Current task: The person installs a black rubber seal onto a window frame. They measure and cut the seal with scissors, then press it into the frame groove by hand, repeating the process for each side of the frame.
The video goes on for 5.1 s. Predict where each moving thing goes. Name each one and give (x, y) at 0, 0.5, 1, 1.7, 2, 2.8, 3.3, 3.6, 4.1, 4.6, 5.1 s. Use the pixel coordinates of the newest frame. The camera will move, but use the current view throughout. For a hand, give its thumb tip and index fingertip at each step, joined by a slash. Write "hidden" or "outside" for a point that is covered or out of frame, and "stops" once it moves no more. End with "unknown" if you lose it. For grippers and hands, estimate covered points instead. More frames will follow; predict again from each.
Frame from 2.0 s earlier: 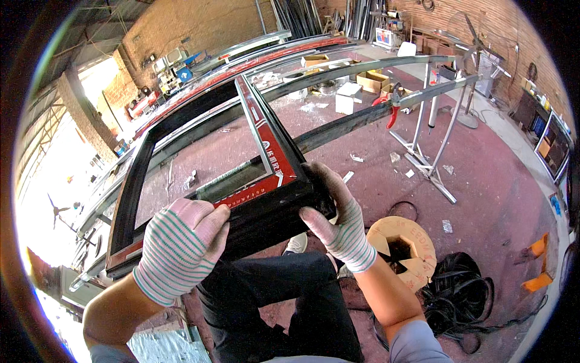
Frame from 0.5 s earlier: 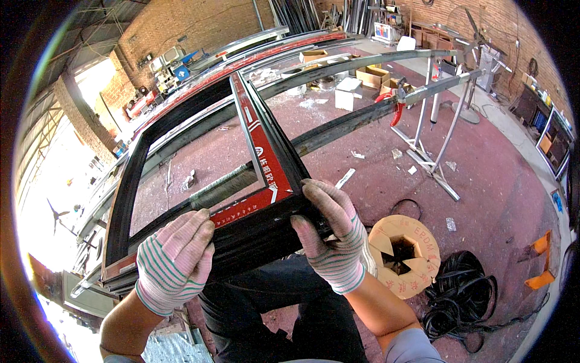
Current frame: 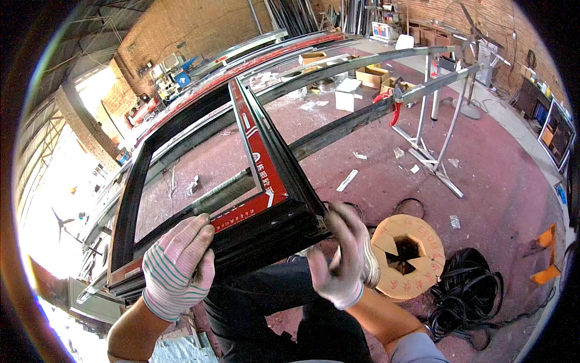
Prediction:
black window frame with red tape: (210, 180) (208, 187) (230, 176) stops
black rubber seal strip: (267, 236) (245, 312) (220, 291) (199, 284) (226, 296) (173, 318) (181, 308) (167, 304) (231, 292) (219, 281) (214, 279)
left hand: (202, 253)/(210, 230) (206, 267)/(208, 235) (204, 346)/(201, 325) (191, 325)/(210, 325) (201, 334)/(223, 327) (178, 340)/(196, 336) (190, 334)/(208, 333) (174, 328)/(192, 316) (175, 340)/(192, 331) (146, 316)/(157, 310) (158, 319)/(171, 309)
right hand: (307, 253)/(324, 221) (272, 324)/(267, 313) (248, 356)/(243, 348) (188, 290)/(196, 297) (203, 261)/(206, 276) (250, 286)/(259, 270) (280, 292)/(286, 288) (297, 290)/(299, 292) (285, 327)/(289, 325) (266, 349)/(257, 324) (258, 298)/(263, 279)

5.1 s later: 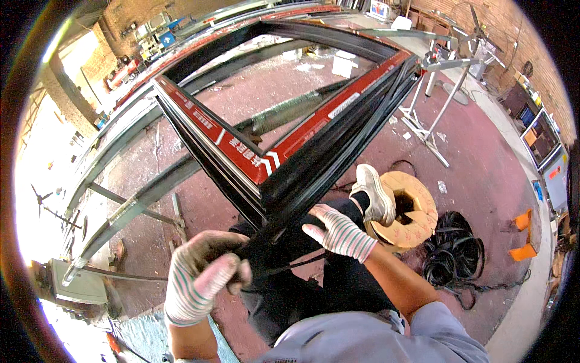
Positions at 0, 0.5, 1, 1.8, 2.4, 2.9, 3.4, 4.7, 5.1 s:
black rubber seal strip: (326, 177) (333, 170) (341, 167) (339, 151) (341, 148) (345, 147) (347, 146) (351, 151) (358, 144)
large scissors with dark handles: hidden hidden hidden (366, 259) (334, 254) (337, 251) (333, 247) (342, 252) (366, 263)
left hand: (233, 255)/(239, 241) (252, 253)/(261, 240) (261, 238)/(269, 229) (249, 214)/(255, 206) (260, 223)/(263, 213) (259, 222)/(264, 212) (259, 222)/(264, 215) (264, 228)/(268, 225) (249, 269)/(260, 271)
right hand: (305, 229)/(307, 209) (269, 207)/(265, 194) (286, 195)/(284, 181) (350, 276)/(352, 275) (324, 275)/(329, 275) (325, 277)/(330, 268) (329, 268)/(333, 270) (321, 279)/(333, 272) (332, 291)/(339, 270)

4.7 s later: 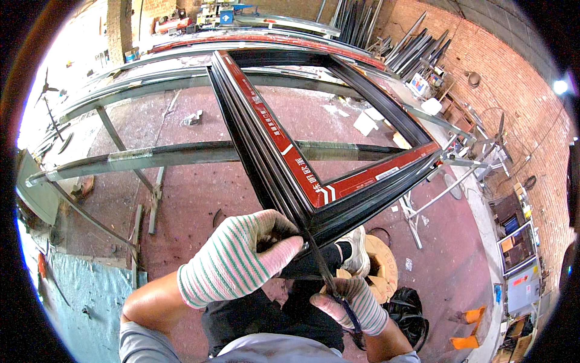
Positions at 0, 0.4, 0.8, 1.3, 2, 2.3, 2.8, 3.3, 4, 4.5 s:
black rubber seal strip: (367, 207) (375, 204) (375, 204) (375, 204) (414, 182) (425, 189) (428, 181) (408, 179) (390, 176) (382, 194)
large scissors with dark handles: (333, 286) (343, 302) (333, 311) (365, 295) (421, 195) (431, 212) (419, 227) (389, 228) (384, 215) (377, 262)
left hand: (298, 243)/(296, 241) (269, 273)/(273, 279) (300, 285)/(304, 282) (308, 293)/(312, 288) (295, 301)/(293, 296) (294, 303)/(292, 297) (295, 299)/(294, 295) (291, 300)/(288, 297) (294, 296)/(289, 290) (349, 266)/(344, 256)
right hand: (307, 303)/(317, 301) (306, 317)/(317, 301) (315, 316)/(326, 311) (349, 292)/(355, 293) (395, 187)/(399, 184) (406, 203)/(405, 205) (390, 214)/(394, 220) (378, 211)/(381, 214) (369, 208)/(371, 208) (349, 265)/(355, 265)

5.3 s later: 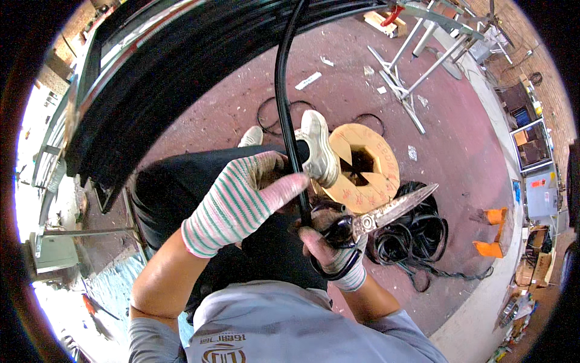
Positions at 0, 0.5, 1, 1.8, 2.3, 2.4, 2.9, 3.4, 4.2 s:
black rubber seal strip: (283, 104) (275, 122) (281, 126) stops
large scissors with dark handles: (362, 224) (333, 248) (326, 267) (326, 265) stops
left hand: (301, 180)/(297, 179) (280, 181)/(274, 179) (278, 188)/(273, 173) (283, 192)/(277, 184) (285, 193)/(281, 184) (285, 192)/(281, 183) stops
right hand: (295, 234)/(306, 229) (315, 275)/(316, 268) (316, 294)/(323, 280) (324, 292)/(322, 275) (326, 292)/(324, 276) stops

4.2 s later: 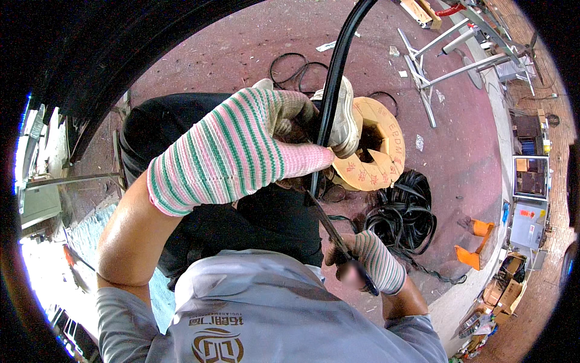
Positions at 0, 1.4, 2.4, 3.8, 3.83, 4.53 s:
black rubber seal strip: (333, 82) (333, 76) (350, 18) (237, 35) (238, 24) hidden
large scissors with dark handles: (341, 243) (342, 242) (280, 105) hidden hidden hidden
left hand: (340, 160)/(330, 144) (344, 153)/(326, 137) (243, 144)/(253, 141) (202, 183)/(212, 178) (205, 186)/(213, 178) (198, 186)/(207, 169)
right hand: (338, 277)/(332, 261) (334, 279)/(331, 251) (263, 110)/(282, 95) (183, 211)/(207, 139) (184, 206)/(206, 140) (125, 118)/(73, 88)

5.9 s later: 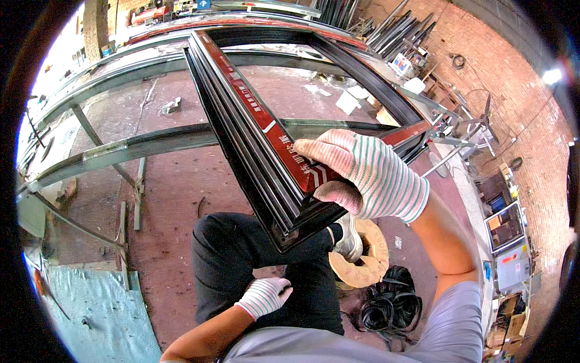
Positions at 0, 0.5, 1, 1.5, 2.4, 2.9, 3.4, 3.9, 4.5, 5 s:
left hand: (292, 291)/(287, 286) (292, 292)/(286, 286) (291, 292)/(286, 285) (291, 287)/(288, 282) (280, 193)/(290, 137) (281, 193)/(289, 136) (282, 191)/(291, 138) (279, 195)/(287, 138) (281, 189)/(287, 136) (281, 189)/(290, 137)
right hand: (315, 197)/(301, 144) (342, 198)/(326, 148) (329, 199)/(330, 157) (347, 186)/(339, 149) (354, 188)/(346, 149) (350, 189)/(351, 152) (349, 188)/(352, 151) (347, 192)/(351, 153) (346, 190)/(352, 152) (361, 181)/(358, 145)

